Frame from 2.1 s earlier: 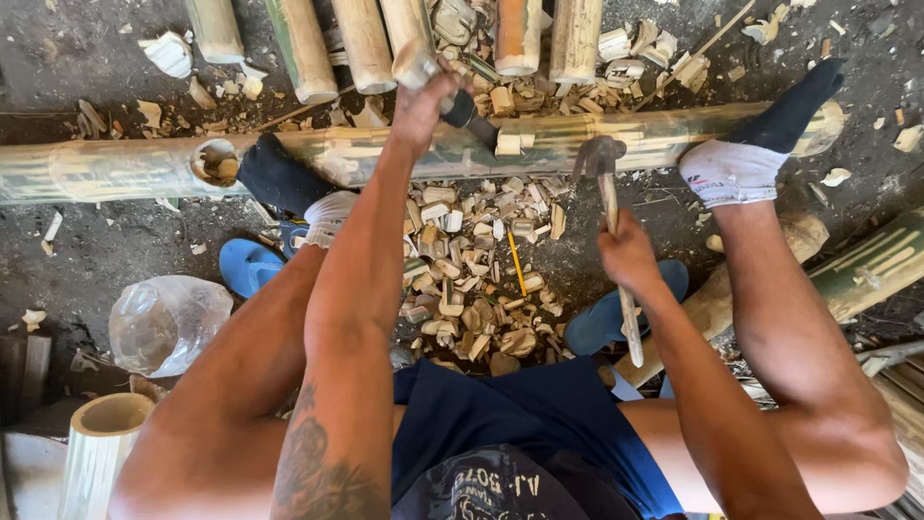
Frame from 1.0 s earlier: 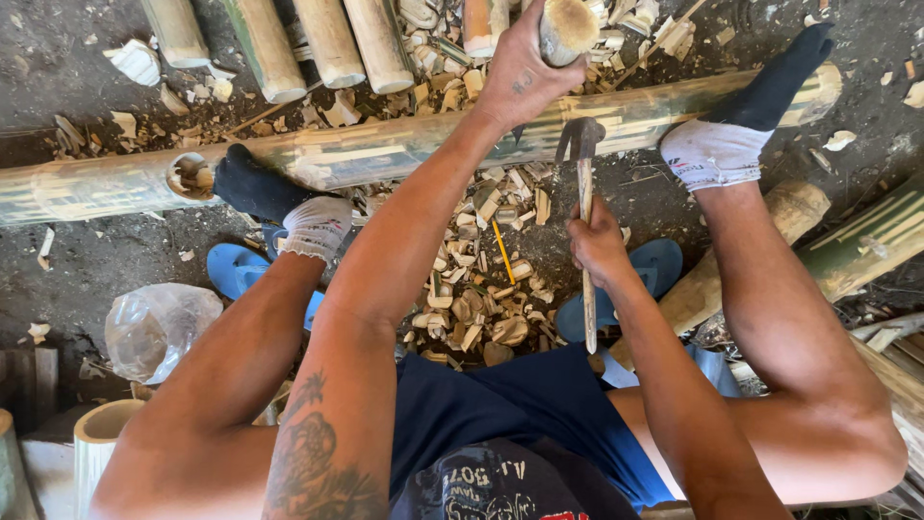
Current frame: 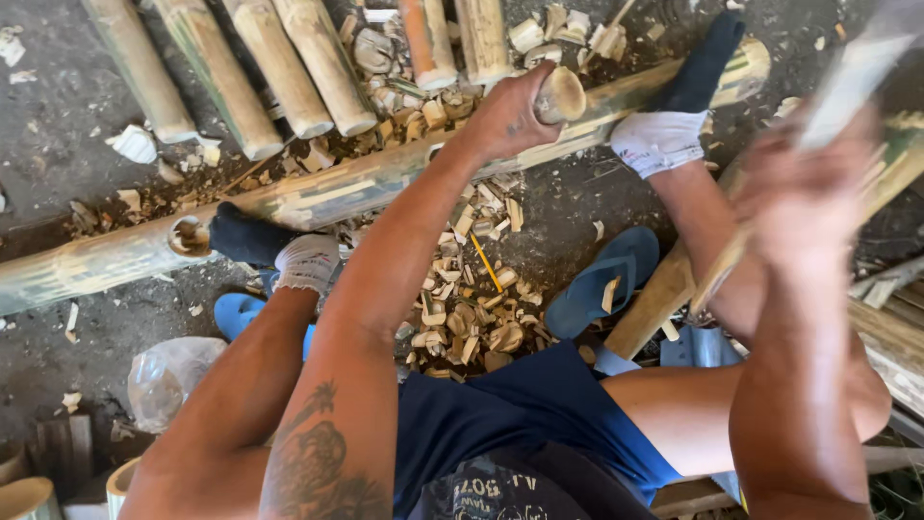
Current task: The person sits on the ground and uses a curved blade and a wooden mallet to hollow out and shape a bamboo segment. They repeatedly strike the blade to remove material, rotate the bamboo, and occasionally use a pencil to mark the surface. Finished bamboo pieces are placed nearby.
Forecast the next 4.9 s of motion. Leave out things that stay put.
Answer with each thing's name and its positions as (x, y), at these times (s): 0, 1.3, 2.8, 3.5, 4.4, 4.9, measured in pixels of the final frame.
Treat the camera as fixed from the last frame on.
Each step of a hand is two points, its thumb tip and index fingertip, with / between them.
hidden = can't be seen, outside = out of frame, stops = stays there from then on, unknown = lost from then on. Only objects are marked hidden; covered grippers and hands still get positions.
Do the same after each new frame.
wooden-handled gouge chisel: (556, 98) (559, 107) (457, 72) (514, 117) (530, 112) (447, 102)
claw hammer with wooden handle: (823, 130) (746, 151) (601, 202) (585, 170) (664, 162) (585, 215)
left hand: (558, 138)/(555, 71) (551, 154)/(560, 100) (489, 88)/(470, 52) (535, 152)/(523, 88) (534, 150)/(527, 90) (483, 119)/(460, 74)
right hand: (746, 161)/(749, 146) (635, 172)/(640, 153) (589, 221)/(590, 215) (585, 193)/(586, 173) (601, 178)/(608, 162) (577, 230)/(578, 222)

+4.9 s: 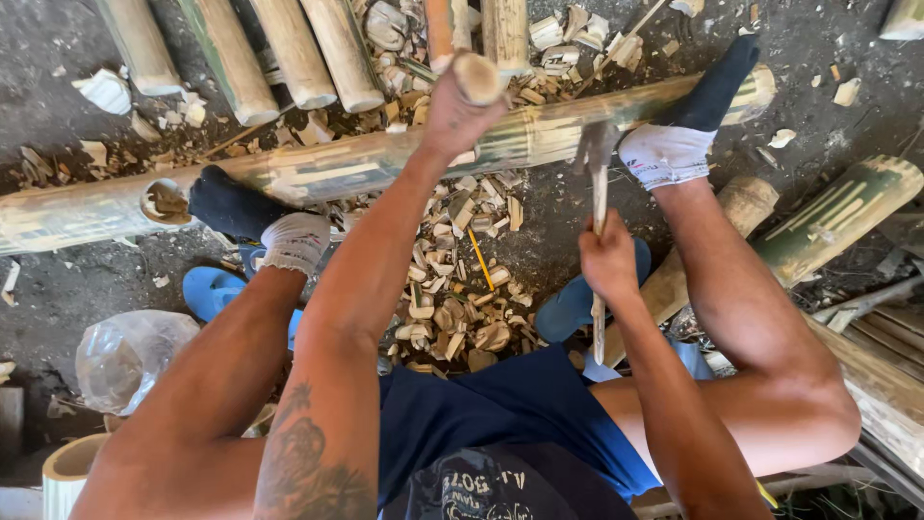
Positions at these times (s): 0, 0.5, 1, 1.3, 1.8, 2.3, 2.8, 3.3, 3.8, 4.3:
wooden-handled gouge chisel: (474, 85) (441, 70) (448, 51) (457, 65) (465, 80) (445, 76) (424, 71) (435, 65) (486, 114) hidden
claw hammer with wooden handle: (599, 217) (602, 198) (635, 77) (495, 63) (493, 82) (503, 86) (597, 173) (606, 146) (543, 100) (566, 109)
left hand: (509, 107)/(490, 58) (455, 29)/(426, 10) (474, 46)/(436, 23) (489, 61)/(448, 37) (499, 77)/(455, 47) (506, 94)/(481, 66) (452, 71)/(412, 38) (466, 58)/(437, 32) (513, 108)/(492, 88) (517, 118)/(496, 96)
right hand: (589, 230)/(591, 223) (590, 219)/(593, 212) (628, 96)/(610, 66) (528, 82)/(536, 64) (525, 104)/(533, 75) (529, 102)/(540, 78) (595, 187)/(595, 175) (604, 166)/(601, 156) (563, 124)/(566, 91) (576, 132)/(582, 91)

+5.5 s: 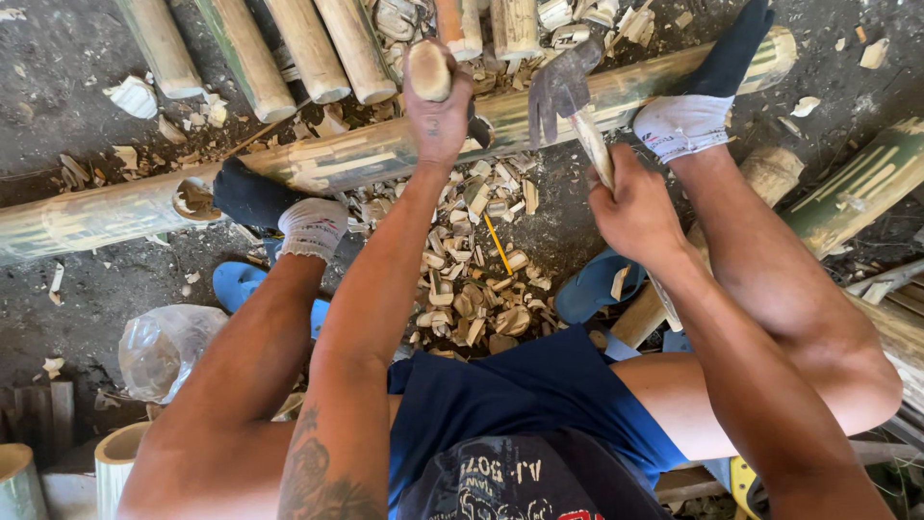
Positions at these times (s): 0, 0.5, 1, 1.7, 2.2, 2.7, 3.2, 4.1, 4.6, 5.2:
wooden-handled gouge chisel: (433, 79) (495, 119) (503, 137) (509, 156) (485, 67) (438, 58) (450, 37) (464, 73) (467, 88) (508, 112)
claw hammer with wooden handle: (598, 153) (626, 120) (719, 176) (555, 167) (608, 169) (577, 178) (604, 105) (509, 70) (509, 94) (574, 111)
left hand: (463, 76)/(444, 49) (534, 127)/(509, 88) (527, 147)/(518, 109) (529, 156)/(523, 119) (525, 66)/(469, 41) (459, 38)/(447, 16) (477, 28)/outside (485, 72)/(479, 47) (494, 96)/(486, 66) (543, 115)/(539, 80)
right hand: (604, 184)/(604, 171) (608, 164)/(631, 133) (623, 175)/(653, 142) (579, 189)/(588, 160) (610, 197)/(615, 180) (576, 203)/(574, 191) (599, 138)/(603, 112) (528, 102)/(526, 75) (541, 136)/(547, 114) (568, 138)/(569, 134)

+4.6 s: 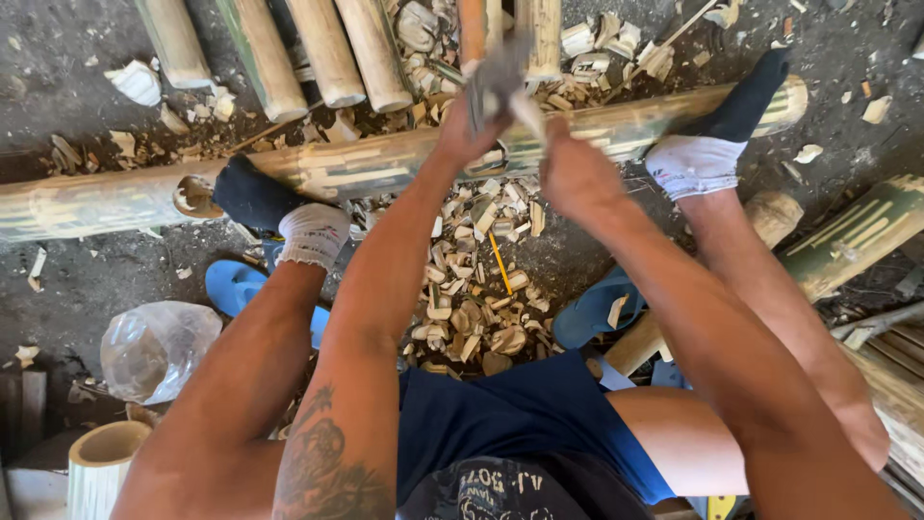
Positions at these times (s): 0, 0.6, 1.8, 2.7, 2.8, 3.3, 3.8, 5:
wooden-handled gouge chisel: (488, 107) (524, 133) (491, 77) (547, 106) (529, 97) (527, 81) (486, 80) (480, 169)
claw hammer with wooden handle: (531, 118) (598, 143) (640, 62) (602, 180) (605, 180) (618, 169) (630, 143) (527, 201)
left hand: (514, 117)/(509, 87) (559, 138)/(558, 104) (510, 101)/(502, 59) (560, 140)/(560, 96) (553, 130)/(547, 84) (556, 110)/(539, 60) (513, 101)/(502, 61) (501, 136)/(482, 95)
right hand: (560, 162)/(566, 140) (590, 169)/(590, 165) (647, 128)/(642, 97) (595, 201)/(597, 190) (598, 207)/(597, 196) (607, 199)/(608, 192) (616, 178)/(622, 163) (543, 216)/(552, 182)

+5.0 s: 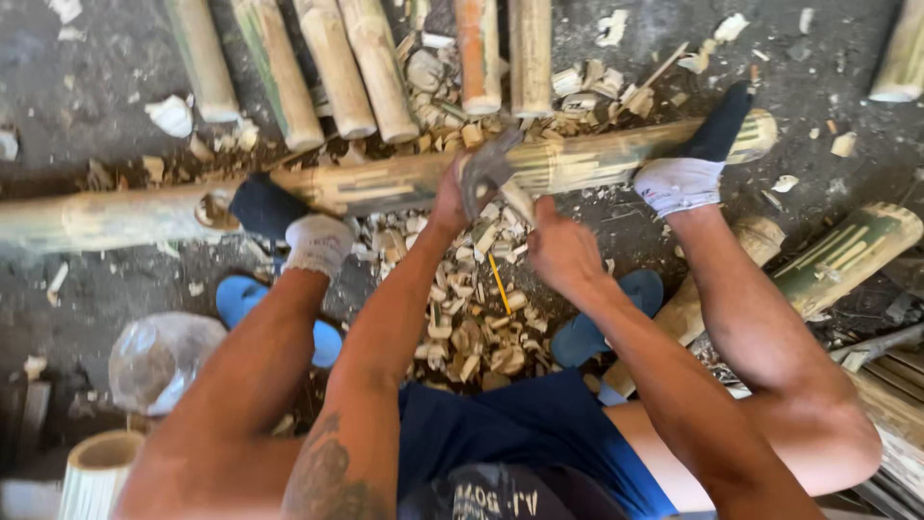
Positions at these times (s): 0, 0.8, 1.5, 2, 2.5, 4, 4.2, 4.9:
wooden-handled gouge chisel: (476, 176) (459, 105) (451, 129) (459, 157) (465, 163) (436, 109) (427, 125) (447, 153)
claw hammer with wooden handle: (520, 202) (582, 178) (554, 145) (503, 161) (498, 170) (592, 167) (586, 166) (516, 158)
left hand: (495, 146)/(477, 110) (497, 114)/(476, 84) (491, 130)/(462, 108) (492, 156)/(468, 128) (499, 169)/(480, 149) (478, 106)/(447, 89) (464, 119)/(438, 110) (486, 159)/(468, 140)
right hand: (536, 216)/(542, 184) (577, 208)/(574, 201) (548, 176)/(559, 139) (515, 187)/(526, 153) (511, 179)/(511, 152) (584, 193)/(586, 183) (577, 185)/(582, 176) (534, 186)/(539, 170)

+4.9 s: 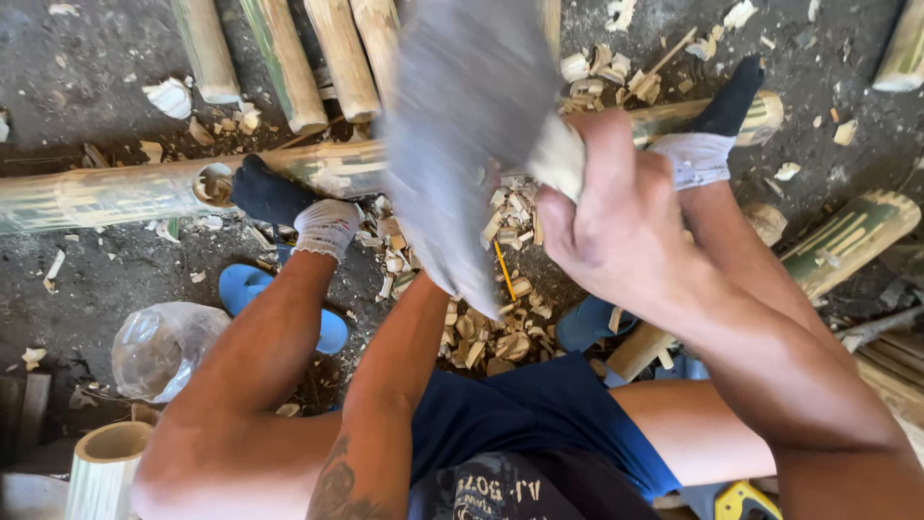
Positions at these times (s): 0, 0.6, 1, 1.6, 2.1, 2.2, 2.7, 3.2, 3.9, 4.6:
wooden-handled gouge chisel: (459, 149) (472, 171) (471, 150) (522, 84) (527, 119) (529, 133) (527, 146) (520, 155) (514, 158) (453, 101)
claw hammer with wooden handle: (541, 152) (521, 178) (595, 198) (616, 206) (631, 150) (588, 136) (574, 147) (567, 158) (575, 188) (595, 186)
left hand: (497, 158)/(480, 137) (504, 161)/(501, 160) (502, 169)/(501, 134) (539, 102)/(542, 62) (552, 133)/(540, 87) (558, 143)/(538, 92) (550, 160)/(541, 114) (541, 169)/(540, 126) (536, 168)/(525, 128) (448, 86)/(424, 65)
right hand: (557, 181)/(564, 165) (538, 190)/(537, 172) (592, 216)/(594, 201) (608, 221)/(607, 214) (629, 182)/(640, 157) (599, 177)/(616, 147) (593, 180)/(605, 156) (586, 186)/(596, 164) (584, 217)/(592, 193) (590, 202)/(590, 193)

